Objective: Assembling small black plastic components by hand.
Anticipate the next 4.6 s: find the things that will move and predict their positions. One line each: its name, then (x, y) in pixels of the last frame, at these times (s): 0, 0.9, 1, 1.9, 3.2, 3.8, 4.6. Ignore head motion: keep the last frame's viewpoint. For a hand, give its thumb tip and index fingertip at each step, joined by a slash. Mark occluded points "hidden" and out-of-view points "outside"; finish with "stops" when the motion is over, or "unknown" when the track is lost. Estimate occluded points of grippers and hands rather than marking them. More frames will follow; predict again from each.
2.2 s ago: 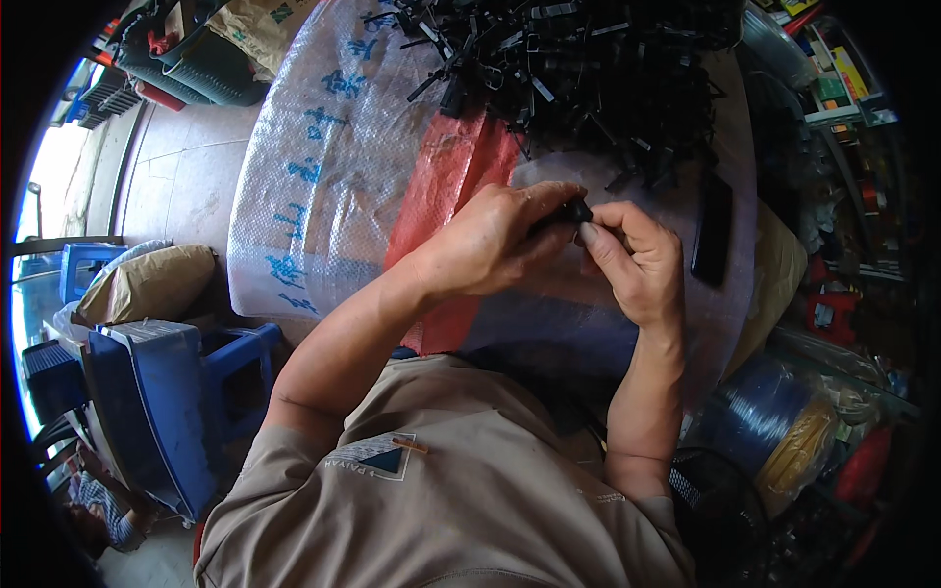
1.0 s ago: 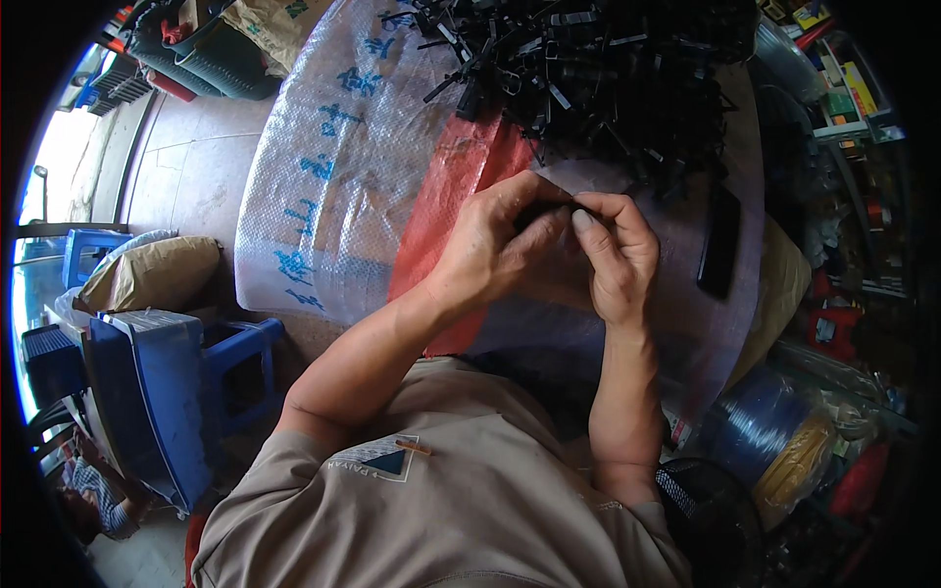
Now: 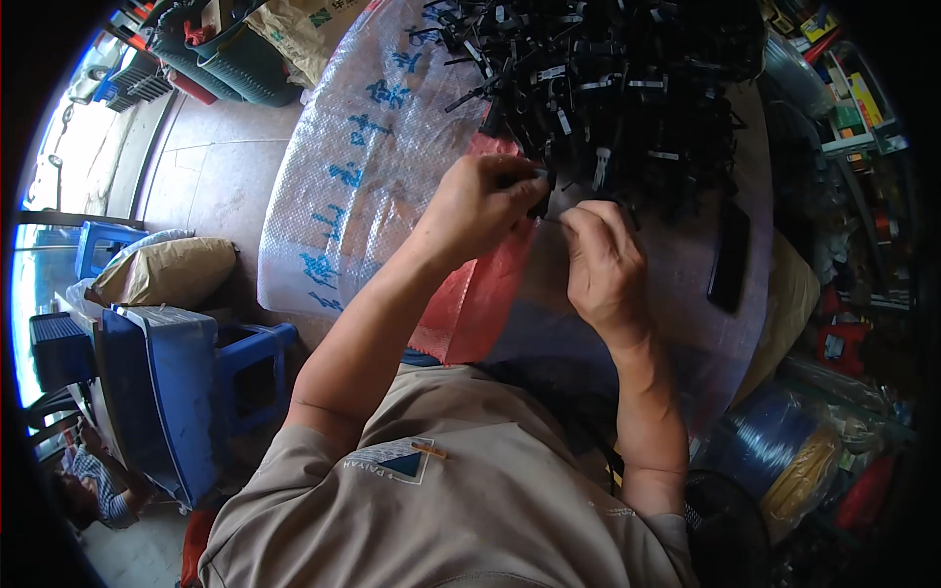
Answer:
bunch of small black plastic parts: (518, 188) (534, 213) (522, 229) (532, 225) (519, 257) (536, 232) (528, 218)
small black plastic clip: (566, 203) (573, 208) (557, 199) (572, 222) hidden hidden hidden
small black plastic clip: hidden hidden hidden hidden (591, 206) (578, 228) (576, 193)
left hand: (542, 186)/(538, 180) (566, 222)/(577, 212) (548, 189)/(584, 182) (573, 234)/(579, 210) (550, 209)/(559, 206) (575, 257)/(576, 222) (556, 211)/(564, 184)
right hand: (577, 227)/(569, 215) (588, 227)/(589, 223) (594, 222)/(594, 211) (598, 218)/(594, 209) (619, 234)/(622, 226) (588, 241)/(595, 221) (596, 227)/(606, 199)

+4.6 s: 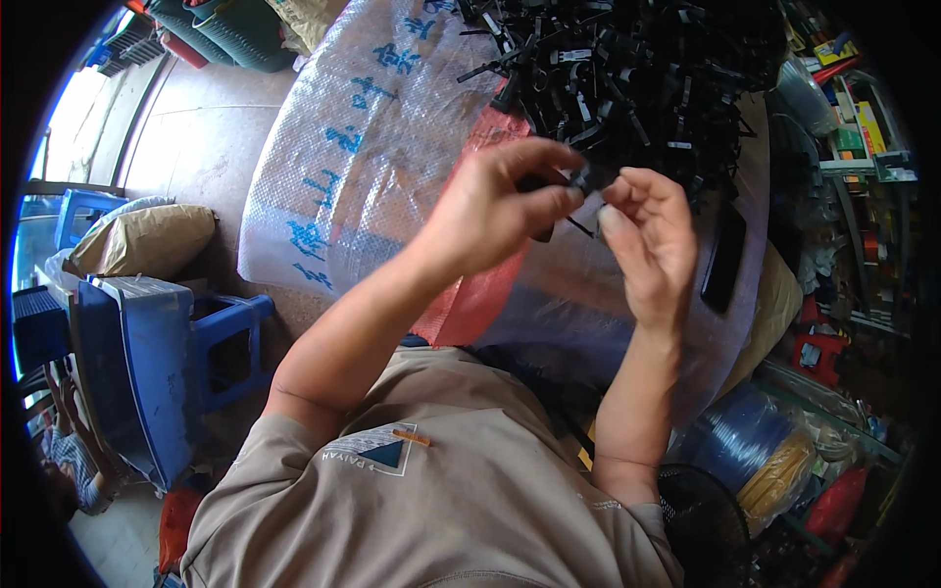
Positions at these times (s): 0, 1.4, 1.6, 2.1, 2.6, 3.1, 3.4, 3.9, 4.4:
bunch of small black plastic parts: (535, 198) (266, 52) hidden hidden hidden hidden hidden hidden hidden
small black plastic clip: hidden (618, 215) (609, 209) (597, 213) (583, 217) (586, 221) (588, 219) (585, 240) (553, 217)
left hand: (567, 195)/(575, 168) (266, 33)/(273, 23) (270, 38)/(263, 25) (582, 239)/(592, 189) (581, 229)/(591, 211) (578, 233)/(580, 222) (579, 223)/(582, 217) (580, 255)/(583, 233) (567, 244)/(564, 205)
right hand: (606, 215)/(618, 187) (633, 232)/(626, 208) (629, 225)/(621, 204) (629, 184)/(616, 193) (605, 218)/(600, 201) (604, 228)/(600, 213) (608, 227)/(603, 208) (591, 250)/(591, 251) (568, 231)/(566, 231)

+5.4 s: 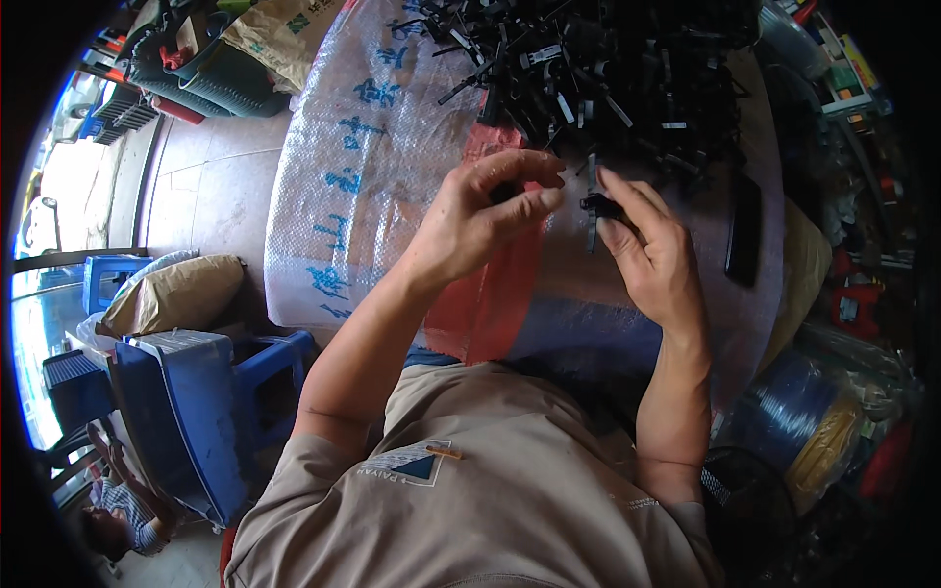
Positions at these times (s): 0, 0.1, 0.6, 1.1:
small black plastic clip: (506, 191) (515, 202) (566, 228) hidden
small black plastic clip with thin tabs: (600, 206) (598, 207) (619, 215) (609, 208)
left hand: (558, 193)/(557, 168) (575, 222)/(563, 176) (612, 251)/(605, 211) (605, 224)/(604, 209)
right hand: (601, 219)/(602, 189) (606, 224)/(610, 200) (645, 211)/(632, 189) (629, 220)/(621, 198)

